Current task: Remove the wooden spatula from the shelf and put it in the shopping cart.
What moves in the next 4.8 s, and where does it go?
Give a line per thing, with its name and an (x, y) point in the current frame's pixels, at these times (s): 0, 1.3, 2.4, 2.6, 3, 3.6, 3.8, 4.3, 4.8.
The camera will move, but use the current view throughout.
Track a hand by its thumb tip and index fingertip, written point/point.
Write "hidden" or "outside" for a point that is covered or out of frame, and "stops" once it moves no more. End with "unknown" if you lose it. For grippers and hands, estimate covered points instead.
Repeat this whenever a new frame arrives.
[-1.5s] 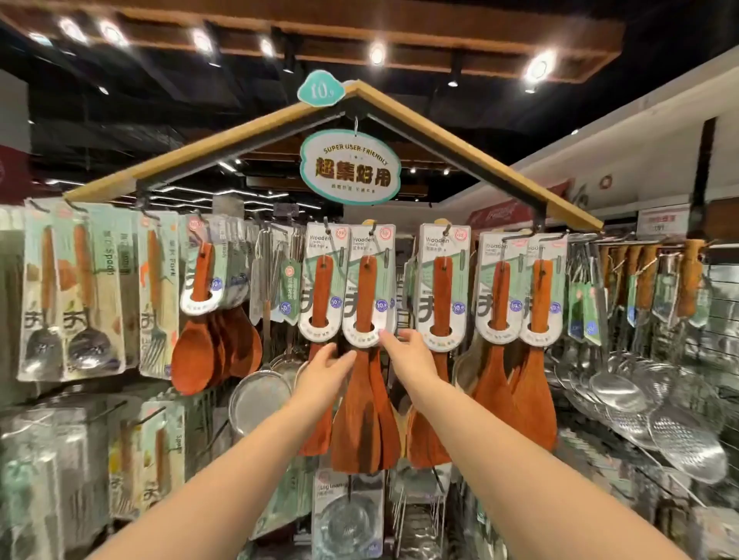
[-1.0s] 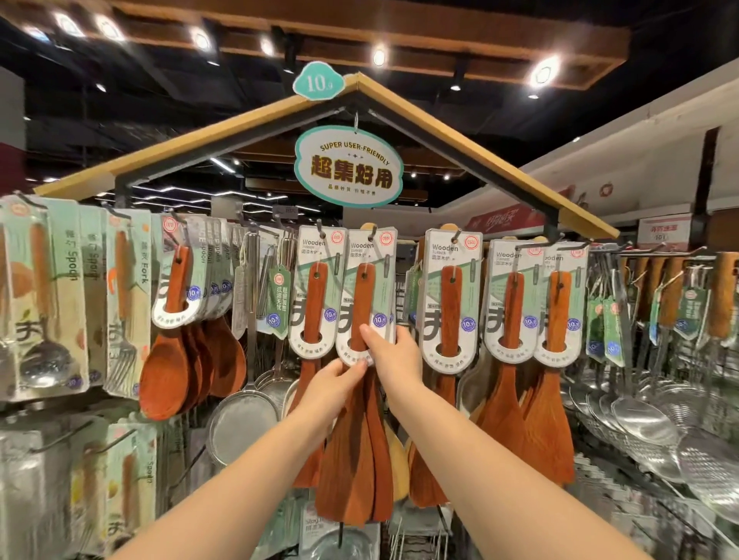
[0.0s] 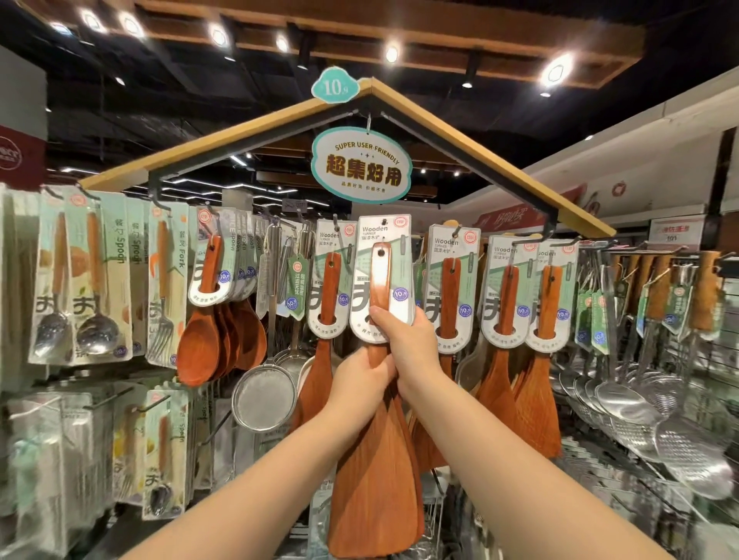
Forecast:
left hand: (397, 346)/(396, 353) outside unknown

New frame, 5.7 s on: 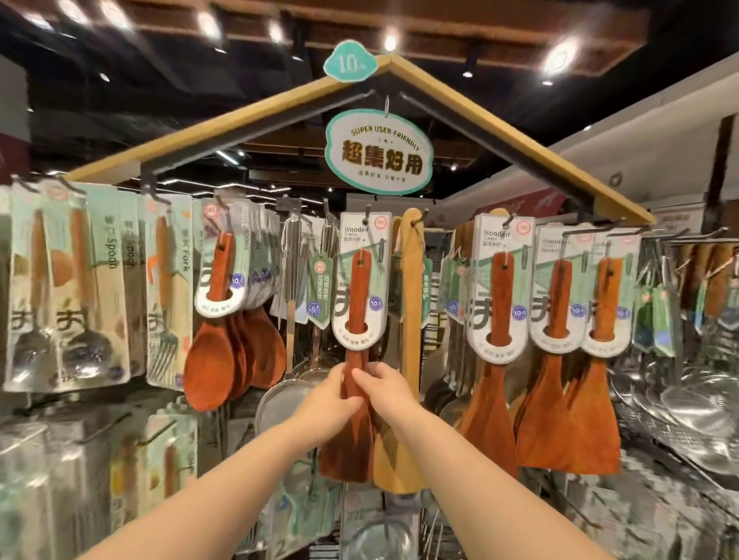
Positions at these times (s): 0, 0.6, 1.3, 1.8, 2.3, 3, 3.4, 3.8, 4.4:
bunch of reddish wooden spatulas with card labels: (356, 352) (355, 371) (369, 382) outside hidden hidden hidden hidden hidden
left hand: (360, 395)/(351, 360) (364, 405)/(374, 382) (370, 420)/(389, 393) outside unknown
right hand: (354, 368)/(353, 370) (358, 391)/(341, 386) (365, 403)/(351, 417) outside unknown

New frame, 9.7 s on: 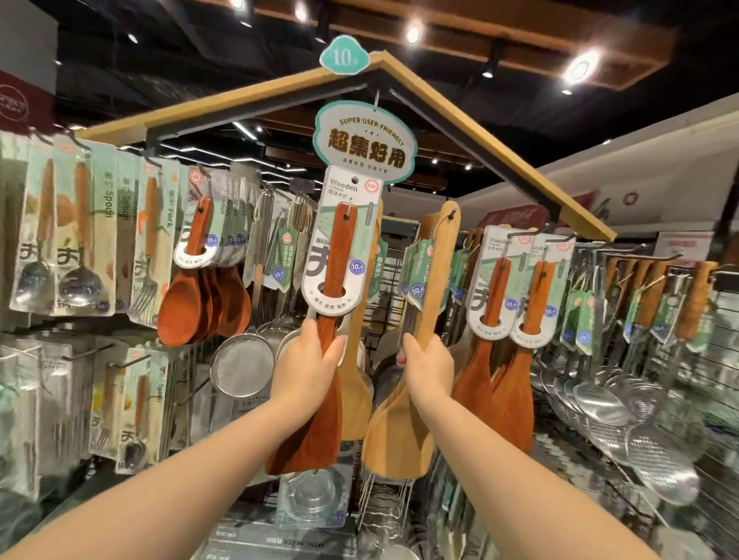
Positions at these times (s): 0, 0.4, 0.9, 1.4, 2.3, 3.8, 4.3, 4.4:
bunch of reddish wooden spatulas with card labels: (327, 326) (332, 314) (319, 316) outside hidden hidden hidden hidden
bunch of pale wooden spatulas: (423, 344) (428, 357) (441, 346) (418, 541) hidden hidden hidden hidden
left hand: (338, 330)/(317, 330) (350, 319)/(328, 323) (344, 319)/(318, 322) (229, 500)/(186, 485) unknown
right hand: (410, 332)/(405, 345) (421, 336)/(419, 334) (429, 320)/(428, 316) (367, 504)/(372, 523) unknown

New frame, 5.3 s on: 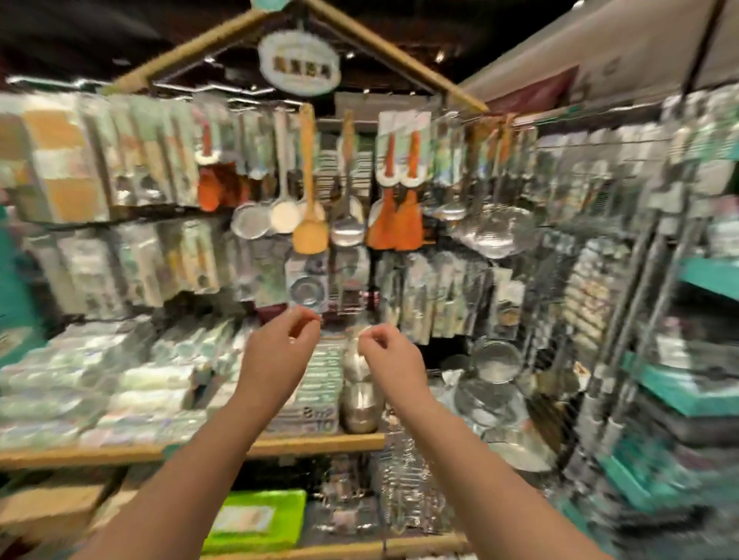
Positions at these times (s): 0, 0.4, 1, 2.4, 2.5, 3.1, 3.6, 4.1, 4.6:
bunch of reddish wooden spatulas with card labels: (388, 188) (388, 188) (388, 188) (386, 194) (385, 193) (359, 184) (224, 280) outside outside
bunch of orange-brown wooden spatulas with card labels: (411, 188) (411, 188) (411, 188) (417, 197) (418, 196) (409, 186) (309, 262) outside outside
left hand: (315, 322)/(324, 325) (380, 236)/(386, 235) (388, 210)/(375, 203) (390, 200)/(392, 203) (390, 198)/(391, 203) (369, 185)/(370, 199) (239, 281)/(243, 297) outside outside
right hand: (361, 337)/(354, 340) (433, 249)/(431, 250) (419, 210)/(422, 210) (408, 192)/(409, 198) (409, 192)/(410, 197) (396, 184)/(398, 192) (295, 261)/(297, 268) outside outside

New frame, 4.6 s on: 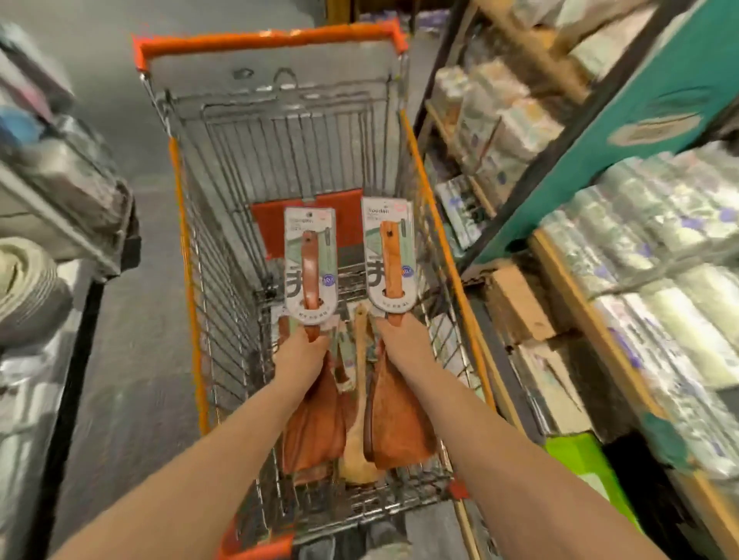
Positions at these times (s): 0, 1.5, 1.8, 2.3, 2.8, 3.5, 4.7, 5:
bunch of reddish wooden spatulas with card labels: (312, 335) (317, 385) (317, 385) hidden hidden hidden hidden hidden
bunch of orange-brown wooden spatulas with card labels: (395, 327) (390, 363) (390, 363) hidden hidden hidden hidden hidden
left hand: (325, 331)/(312, 330) (329, 380)/(318, 371) (321, 394)/(300, 364) outside unknown
right hand: (379, 314)/(378, 340) (379, 370)/(388, 362) (384, 389)/(399, 372) outside unknown

